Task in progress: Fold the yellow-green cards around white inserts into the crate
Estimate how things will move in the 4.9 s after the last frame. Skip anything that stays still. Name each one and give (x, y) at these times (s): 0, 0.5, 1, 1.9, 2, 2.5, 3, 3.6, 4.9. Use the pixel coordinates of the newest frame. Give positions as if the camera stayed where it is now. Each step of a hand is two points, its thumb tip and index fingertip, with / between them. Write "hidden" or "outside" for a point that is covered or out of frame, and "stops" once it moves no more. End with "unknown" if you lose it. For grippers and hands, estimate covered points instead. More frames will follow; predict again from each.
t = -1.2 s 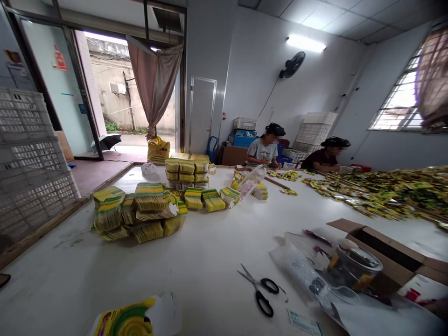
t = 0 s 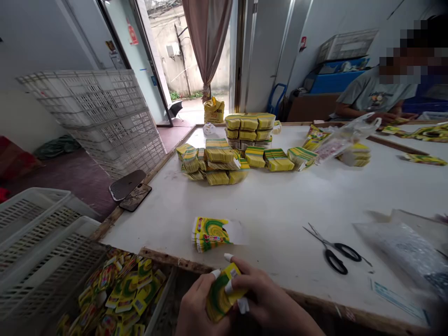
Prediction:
yellow-green folding card: (223, 292) (144, 270) hidden hidden hidden hidden hidden hidden hidden
yellow-green folding card: hidden (211, 228) (200, 265) (218, 267) (223, 274) (229, 285) (234, 286) (235, 280) (221, 277)
left hand: (227, 303)/(223, 277) (158, 282)/(140, 271) (193, 288)/(206, 261) (209, 270)/(211, 260) (201, 273)/(213, 263) (246, 301)/(225, 261) (242, 305)/(223, 265) (239, 298)/(230, 272) (220, 289)/(213, 261)
right hand: (242, 305)/(229, 299) (232, 242)/(222, 226) (217, 285)/(214, 254) (232, 275)/(235, 283) (242, 274)/(238, 281) (247, 286)/(234, 284) (239, 258)/(234, 269) (235, 277)/(229, 270) (231, 285)/(226, 256)

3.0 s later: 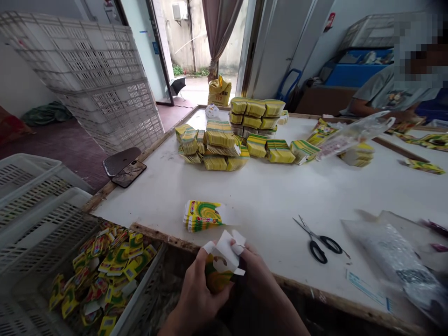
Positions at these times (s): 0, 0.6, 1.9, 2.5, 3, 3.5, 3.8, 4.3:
yellow-green folding card: (221, 264) (222, 260) (210, 256) hidden hidden hidden hidden hidden
yellow-green folding card: hidden hidden hidden (205, 209) (169, 258) (205, 244) (201, 244) (208, 281)
left hand: (227, 281)/(212, 245) (225, 275)/(218, 252) (207, 266)/(203, 240) (175, 268)/(171, 253) (154, 255)/(179, 244) (197, 247)/(203, 242) (193, 246)/(195, 241) (204, 310)/(211, 248)
right hand: (229, 240)/(223, 249) (223, 257)/(217, 250) (218, 264)/(216, 237) (222, 223)/(216, 205) (190, 295)/(191, 250) (211, 264)/(210, 247) (208, 261)/(207, 259) (215, 289)/(209, 294)

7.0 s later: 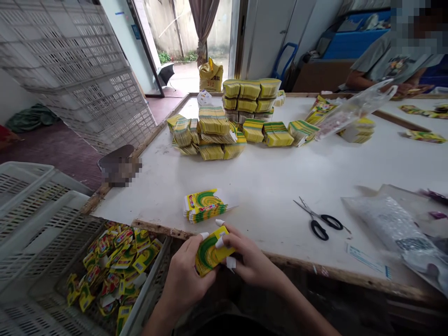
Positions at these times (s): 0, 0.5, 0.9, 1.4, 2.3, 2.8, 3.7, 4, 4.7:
yellow-green folding card: hidden (206, 200) (195, 214) (180, 246) (196, 245) (205, 254) (211, 244) (215, 249) (222, 240)
left hand: (211, 263)/(207, 238) (142, 259)/(123, 250) (191, 252)/(185, 229) (145, 259)/(194, 232) (167, 245)/(174, 232) (217, 255)/(197, 234) (217, 263)/(193, 230) (217, 262)/(206, 241) (209, 247)/(215, 238)
right hand: (225, 261)/(216, 245) (223, 208)/(217, 195) (215, 223)/(210, 201) (190, 276)/(193, 246) (214, 257)/(209, 251) (225, 254)/(214, 246) (233, 248)/(217, 249) (220, 249)/(211, 243) (217, 245)/(220, 241)

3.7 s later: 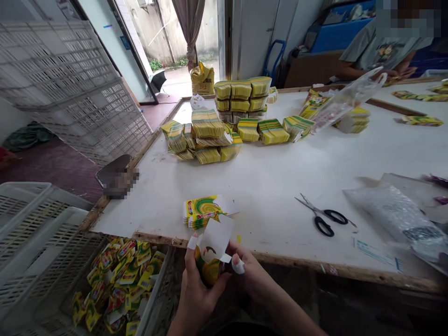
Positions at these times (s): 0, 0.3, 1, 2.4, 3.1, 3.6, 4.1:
yellow-green folding card: (212, 252) (217, 258) (224, 247) (214, 252) (215, 251) (213, 261) (211, 256)
left hand: (220, 271)/(193, 239) (221, 270)/(208, 249) (211, 256)/(216, 246) (213, 259)/(207, 245) (218, 263)/(205, 233) (214, 276)/(212, 247) (212, 270)/(211, 242)
right hand: (234, 256)/(219, 258) (221, 258)/(213, 251) (218, 253)/(221, 248) (219, 254)/(221, 253) (222, 257)/(210, 243) (230, 264)/(216, 263) (225, 268)/(210, 250)

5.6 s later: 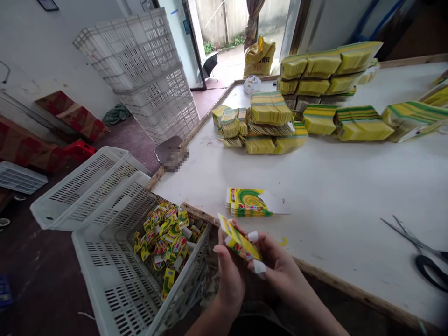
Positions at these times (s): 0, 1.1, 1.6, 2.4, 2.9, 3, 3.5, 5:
yellow-green folding card: (239, 242) (254, 242) (264, 264) (269, 259) (258, 251) (258, 252) (256, 251) hidden
left hand: (217, 242)/(242, 235) (268, 259)/(244, 226) (272, 274)/(246, 231) (270, 270)/(264, 243) (253, 261)/(253, 237) (255, 263)/(254, 238) (256, 265)/(252, 238) (203, 236)/(231, 229)
right hand: (248, 261)/(247, 241) (281, 263)/(281, 250) (276, 245)/(257, 251) (267, 268)/(259, 234) (271, 262)/(260, 235) (272, 263)/(259, 247) (269, 267)/(261, 255) (236, 278)/(236, 245)

